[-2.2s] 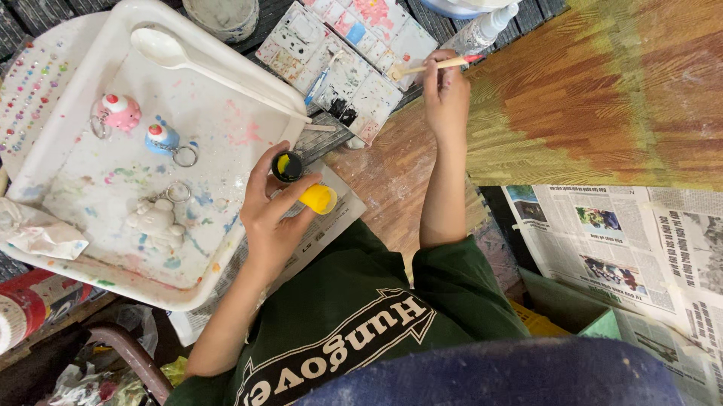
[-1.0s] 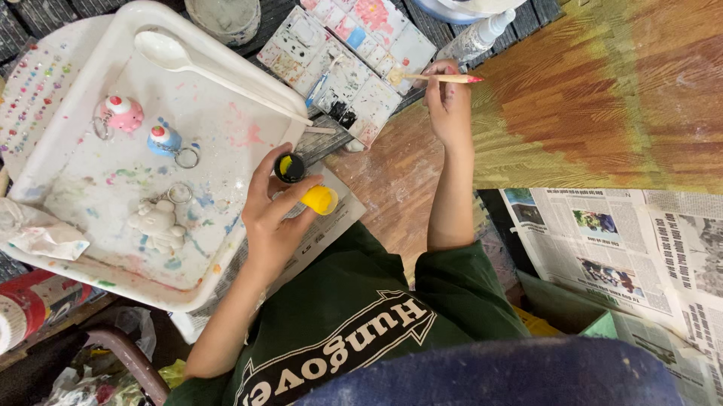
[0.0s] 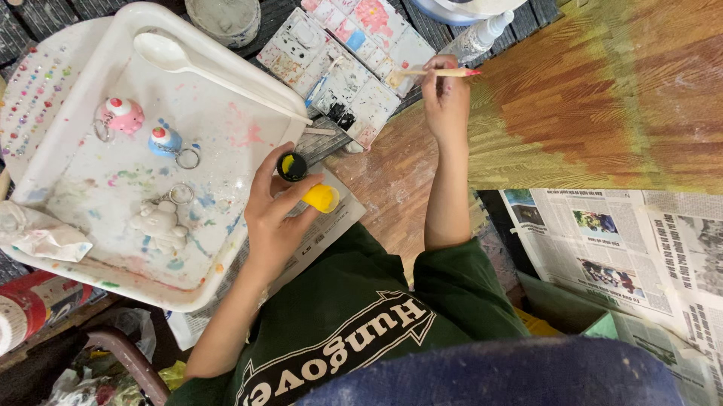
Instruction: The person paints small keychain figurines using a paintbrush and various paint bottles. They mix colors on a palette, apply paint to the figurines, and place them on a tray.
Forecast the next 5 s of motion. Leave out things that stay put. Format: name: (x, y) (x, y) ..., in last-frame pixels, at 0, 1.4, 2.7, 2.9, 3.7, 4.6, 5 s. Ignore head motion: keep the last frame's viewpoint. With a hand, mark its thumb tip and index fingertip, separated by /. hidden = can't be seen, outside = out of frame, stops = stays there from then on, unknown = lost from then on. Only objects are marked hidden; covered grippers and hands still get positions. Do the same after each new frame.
wooden stick tool with red tip: (438, 72) (436, 76) (435, 82) (428, 88) (434, 83) (417, 80) (409, 80)
small yellow paint jar: (321, 197) (323, 196) (322, 196) (322, 195) (320, 197) (312, 184) (311, 187)
right hand: (426, 72)/(425, 75) (421, 75)/(419, 76) (420, 79)/(421, 80) (414, 83)/(413, 85) (418, 79)/(418, 81) (394, 82)/(398, 82) (390, 83)/(392, 86)

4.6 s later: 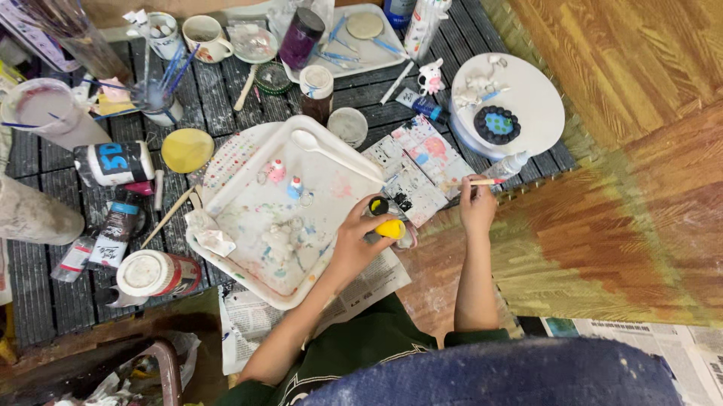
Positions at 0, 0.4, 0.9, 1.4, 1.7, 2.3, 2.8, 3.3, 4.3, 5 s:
right hand: (462, 180)/(465, 181) (459, 180)/(459, 183) (473, 181)/(475, 182) (479, 177)/(479, 179) (474, 178)/(473, 180) stops

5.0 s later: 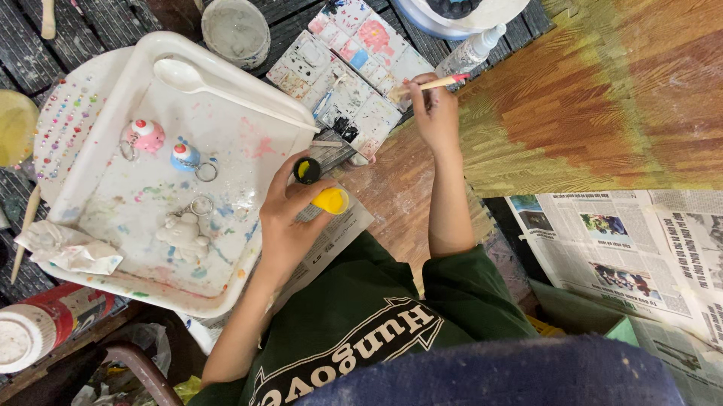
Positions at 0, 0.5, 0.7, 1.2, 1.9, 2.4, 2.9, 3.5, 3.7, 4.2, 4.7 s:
wooden stick tool with red tip: (432, 85) (434, 90) (438, 98) (440, 119) (443, 102) (435, 120) (442, 106) (455, 122) (415, 134) (361, 166) (384, 164)
small yellow paint jar: (330, 201) (329, 201) (329, 201) (329, 202) (330, 202) (330, 201) (329, 201) (324, 202) (331, 211) (333, 221) (322, 202)
black jar lid: (306, 170) (305, 171) (305, 171) (306, 172) (307, 172) (305, 172) (305, 172) (304, 171) (316, 178) (338, 188) (348, 171)
left hand: (334, 205)/(332, 179) (334, 204)/(330, 180) (334, 204)/(330, 180) (333, 204)/(329, 181) (333, 206)/(331, 181) (332, 206)/(330, 181) (332, 206)/(330, 182) (334, 211)/(327, 184) (344, 223)/(336, 193) (352, 240)/(350, 213) (339, 218)/(333, 186)
right hand: (412, 83)/(410, 85) (417, 85)/(414, 89) (419, 94)/(416, 95) (423, 112)/(413, 108) (426, 97)/(429, 98) (422, 115)/(421, 117) (433, 98)/(427, 100) (448, 114)/(434, 119) (426, 129)/(406, 133) (338, 206)/(356, 169) (345, 187)/(373, 163)

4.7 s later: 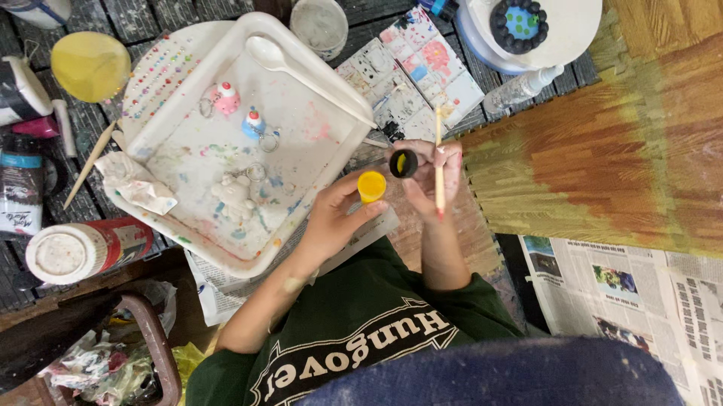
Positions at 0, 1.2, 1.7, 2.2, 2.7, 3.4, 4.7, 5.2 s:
wooden stick tool with red tip: (439, 164) (337, 188) (291, 186) (277, 191) (298, 188) (256, 221) (292, 177) (288, 185)
small yellow paint jar: (372, 187) (318, 235) (271, 220) (254, 216) (206, 247) (40, 293) (99, 292) (95, 283)
black jar lid: (403, 164) (315, 219) (267, 212) (253, 210) (203, 238) outside (76, 300) (74, 290)
left hand: (385, 205)/(384, 175) (315, 224)/(332, 228) (289, 225)/(254, 206) (268, 225)/(242, 203) (239, 244)/(202, 232) (55, 290)/(20, 285) (113, 283)/(68, 294) (110, 277)/(71, 293)
right hand: (397, 178)/(429, 161) (336, 215)/(349, 189) (291, 221)/(304, 182) (266, 220)/(285, 185) (318, 168)/(302, 163) (278, 214)/(276, 208) (317, 173)/(323, 162) (320, 174)/(316, 169)

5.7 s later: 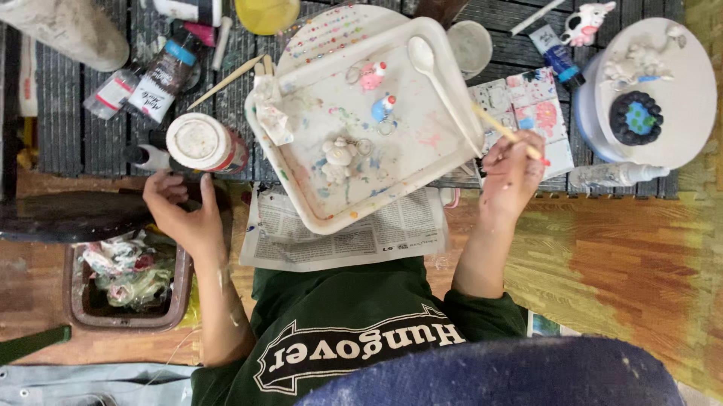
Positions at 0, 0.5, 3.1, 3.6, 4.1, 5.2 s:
wooden stick tool with red tip: (511, 134) (442, 118) (307, 152) stops
red bottle with white cap: (206, 143) (206, 143) (188, 142) (195, 145) (192, 136) (191, 122)
left hand: (206, 178)/(167, 173) (206, 216)/(167, 219) (230, 150)/(149, 107) (238, 147)/(151, 115) (230, 135)/(149, 103) (238, 131)/(143, 86)
right hand: (519, 140)/(514, 137) (444, 124)/(459, 123) outside (224, 153)/(171, 139) (206, 137)/(188, 106) (232, 130)/(164, 88)

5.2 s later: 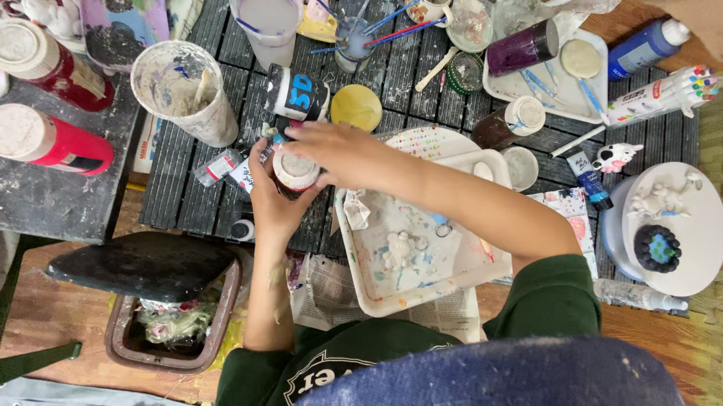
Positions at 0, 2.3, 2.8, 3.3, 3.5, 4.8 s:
red bottle with white cap: (295, 173) (288, 187) (275, 151) stops
thin clear-handled paintbrush: hidden hidden (378, 99) (372, 143) (478, 146) (632, 336)
left hand: (322, 184)/(264, 139) (313, 193)/(255, 160) (321, 218)/(310, 195) (351, 218)/(343, 206) (349, 220)/(343, 206) (441, 289)/(438, 277)

